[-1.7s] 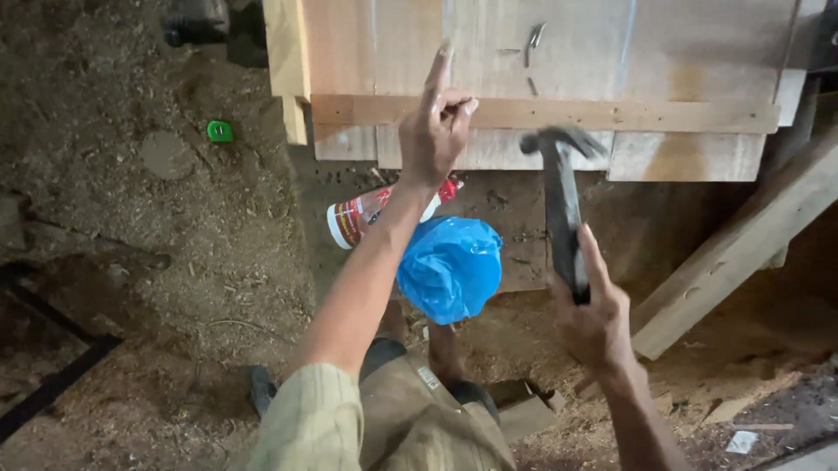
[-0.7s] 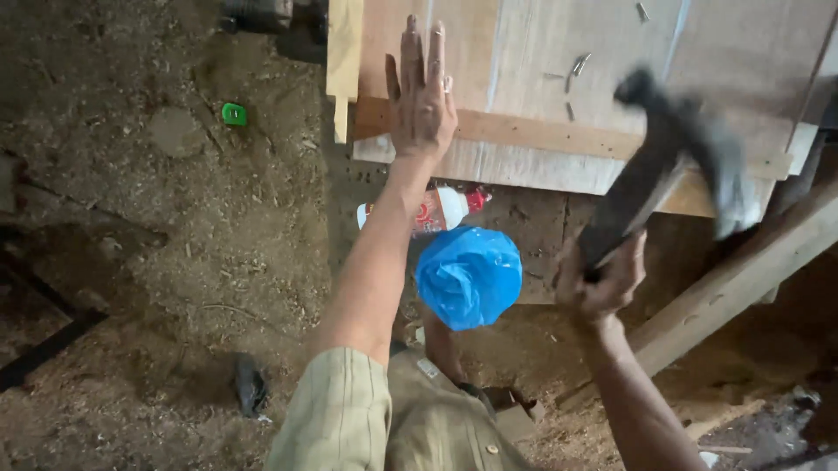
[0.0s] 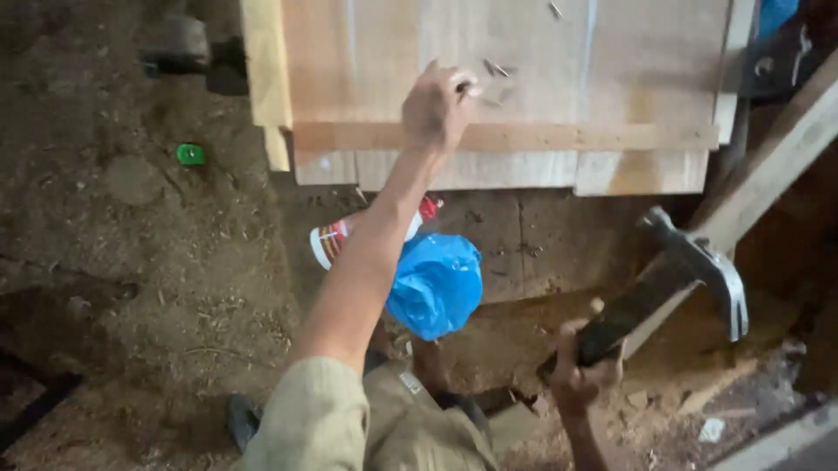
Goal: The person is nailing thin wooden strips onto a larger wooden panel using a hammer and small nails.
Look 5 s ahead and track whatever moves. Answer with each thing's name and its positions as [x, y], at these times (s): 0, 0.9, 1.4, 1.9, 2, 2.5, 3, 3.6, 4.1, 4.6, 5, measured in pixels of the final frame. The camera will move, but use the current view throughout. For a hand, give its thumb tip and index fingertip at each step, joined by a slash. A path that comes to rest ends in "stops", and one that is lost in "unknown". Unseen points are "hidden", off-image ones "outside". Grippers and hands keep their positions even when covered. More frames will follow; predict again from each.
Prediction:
claw hammer: [648, 298] [570, 302] [597, 172] [675, 164] [724, 181] [559, 179] [612, 183] [582, 178] [617, 170] [661, 291] [556, 361]
small nail: [490, 102] [499, 100] [525, 125] hidden hidden hidden hidden hidden hidden hidden hidden
small nail: hidden hidden hidden hidden hidden hidden [473, 120] [513, 139] hidden hidden hidden
small nail: hidden [506, 100] [506, 100] [506, 100] [506, 100] [506, 100] [506, 100] [506, 100] [506, 100] [503, 101] [579, 96]
left hand: [461, 81]/[457, 79] [476, 90]/[485, 90] [522, 125]/[526, 95] [493, 102]/[484, 52] [487, 79]/[489, 65] [491, 61]/[491, 71] [481, 113]/[480, 112] [506, 136]/[498, 101] [443, 117]/[448, 72] [498, 98]/[490, 107] [544, 96]/[553, 95]
right hand: [567, 326]/[602, 305] [544, 357]/[552, 357] [578, 250]/[620, 207] [610, 229]/[659, 196] [642, 231]/[713, 220] [567, 241]/[604, 209] [568, 251]/[610, 213] [566, 256]/[605, 202] [560, 248]/[580, 238] [583, 315]/[594, 303] [541, 401]/[545, 405]

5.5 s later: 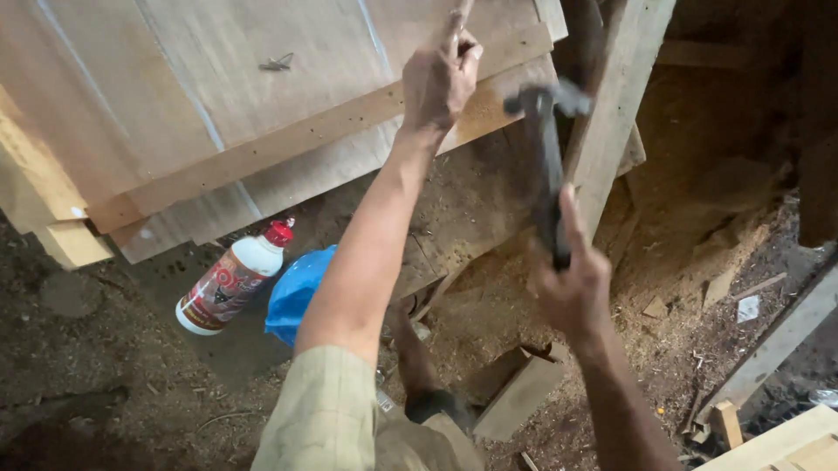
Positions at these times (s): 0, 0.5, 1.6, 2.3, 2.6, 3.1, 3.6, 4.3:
claw hammer: [546, 170] [592, 61] [541, 329] [547, 203] [533, 103] [501, 113] [566, 96] [485, 354]
small nail: hidden hidden outside [482, 62] [482, 62] hidden hidden hidden
left hand: [472, 49]/[469, 13] [474, 53]/outside outside [477, 68]/[474, 15] [482, 65]/[463, 8] [289, 55]/[278, 36] [251, 51]/[263, 47] [275, 70]/[267, 62]
right hand: [537, 246]/[567, 198] [559, 146]/[602, 76] [519, 372]/[534, 372] [534, 276]/[567, 227] [532, 185]/[573, 124] [518, 181]/[541, 128] [523, 178]/[553, 165] [470, 403]/[480, 411]

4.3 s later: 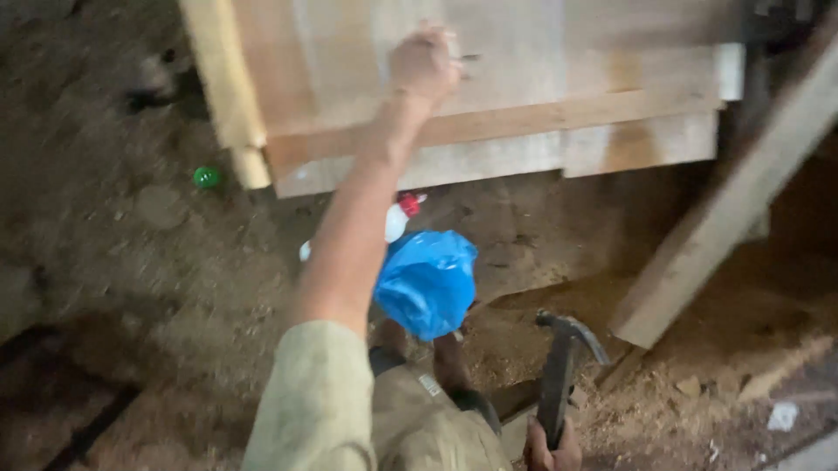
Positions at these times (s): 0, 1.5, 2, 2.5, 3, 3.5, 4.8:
claw hammer: [559, 377] [324, 173] [312, 185] [340, 155] [568, 318] [565, 331] [485, 162]
small nail: [458, 63] [289, 143] hidden hidden hidden hidden hidden
small nail: hidden [479, 66] [479, 66] [479, 66] [479, 66] [458, 100] hidden
left hand: [455, 65]/[450, 56] [293, 145]/[250, 140] [269, 240]/[227, 227] [263, 259]/[217, 244] [433, 102]/[434, 101] [443, 104]/[449, 98] [302, 142]/[284, 106]
right hand: [534, 418]/[541, 429] [363, 234]/[348, 187] [361, 230]/[349, 184] [360, 226]/[354, 185] [534, 374]/[550, 366] [533, 382]/[545, 389] [427, 223]/[441, 221]

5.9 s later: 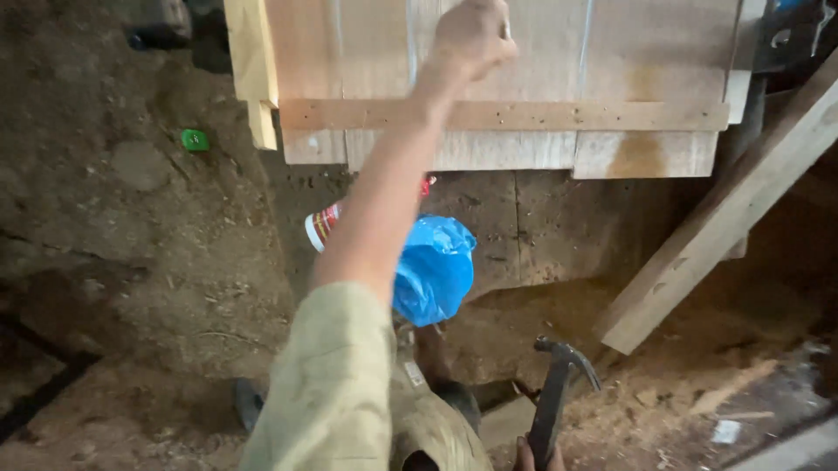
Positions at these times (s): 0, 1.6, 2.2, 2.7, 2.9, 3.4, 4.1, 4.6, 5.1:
claw hammer: hidden [614, 224] [549, 359] [524, 384] [559, 305] [579, 176] [705, 201] [552, 176] [579, 392]
small nail: hidden hidden hidden hidden [509, 102] [534, 124] hidden hidden hidden
left hand: [484, 44]/[494, 44] [383, 100]/[358, 63] [476, 34]/[469, 50] [506, 13]/[502, 9] [512, 101]/[514, 54] [533, 122]/[529, 81] [446, 84]/[452, 40] [446, 84]/[454, 40] [493, 224]/[494, 223]

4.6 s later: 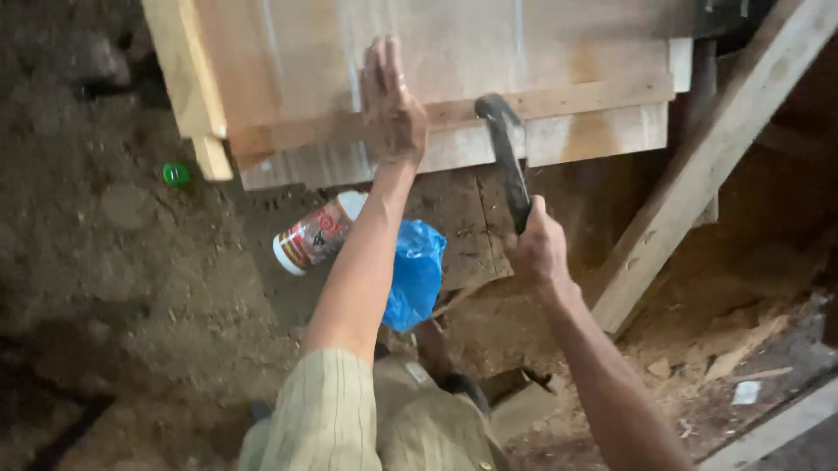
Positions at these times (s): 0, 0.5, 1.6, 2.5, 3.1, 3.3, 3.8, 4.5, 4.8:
claw hammer: [509, 164] [571, 373] [516, 378] [529, 377] [521, 381] [540, 380] [707, 196] outside outside
small nail: hidden hidden hidden hidden hidden [349, 224] [671, 92] [657, 84] [657, 84]
left hand: [393, 87]/[390, 43] [463, 218]/[465, 216] [406, 230]/[410, 208] [319, 221]/[321, 207] [328, 231]/[325, 212] [357, 227]/[352, 215] [660, 93]/[677, 67] [598, 54]/[625, 9] [586, 54]/[611, 10]
right hand: [510, 227]/[528, 221] [545, 397]/[545, 410] [502, 414]/[506, 435] [509, 412]/[514, 431] [503, 419]/[505, 432] [518, 412]/[520, 423] [674, 255]/[721, 219] outside [734, 192]/[818, 195]

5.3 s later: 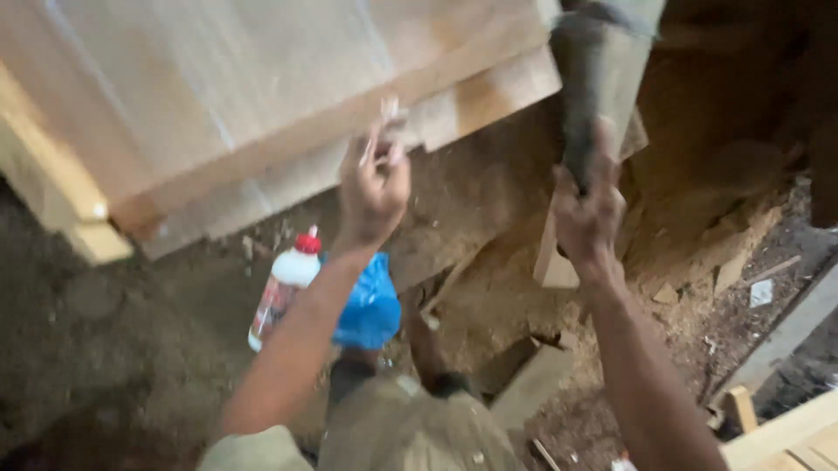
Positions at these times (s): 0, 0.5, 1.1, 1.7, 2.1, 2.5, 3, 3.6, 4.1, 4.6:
claw hammer: [584, 98] [490, 355] [471, 373] [496, 360] [350, 260] [173, 221] [176, 219] [189, 221] [388, 250] [389, 274]
small nail: hidden hidden hidden [218, 264] [140, 223] [152, 182] hidden hidden hidden hidden
left hand: [387, 144]/[372, 96] [232, 255]/[229, 252] [258, 259]/[246, 248] [224, 263]/[219, 263] [147, 222]/[99, 221] [164, 175]/[87, 185] [188, 250]/[171, 245] [166, 285]/[151, 274] [218, 257]/[207, 251] [239, 240]/[228, 262]
right hand: [547, 183]/[577, 131] [482, 397]/[493, 402] [463, 404]/[469, 406] [486, 405]/[501, 418] [377, 327]/[381, 263] [242, 272]/[197, 225] [224, 264]/[231, 243] [238, 259]/[221, 226] [388, 311]/[403, 305] [391, 332]/[409, 327]

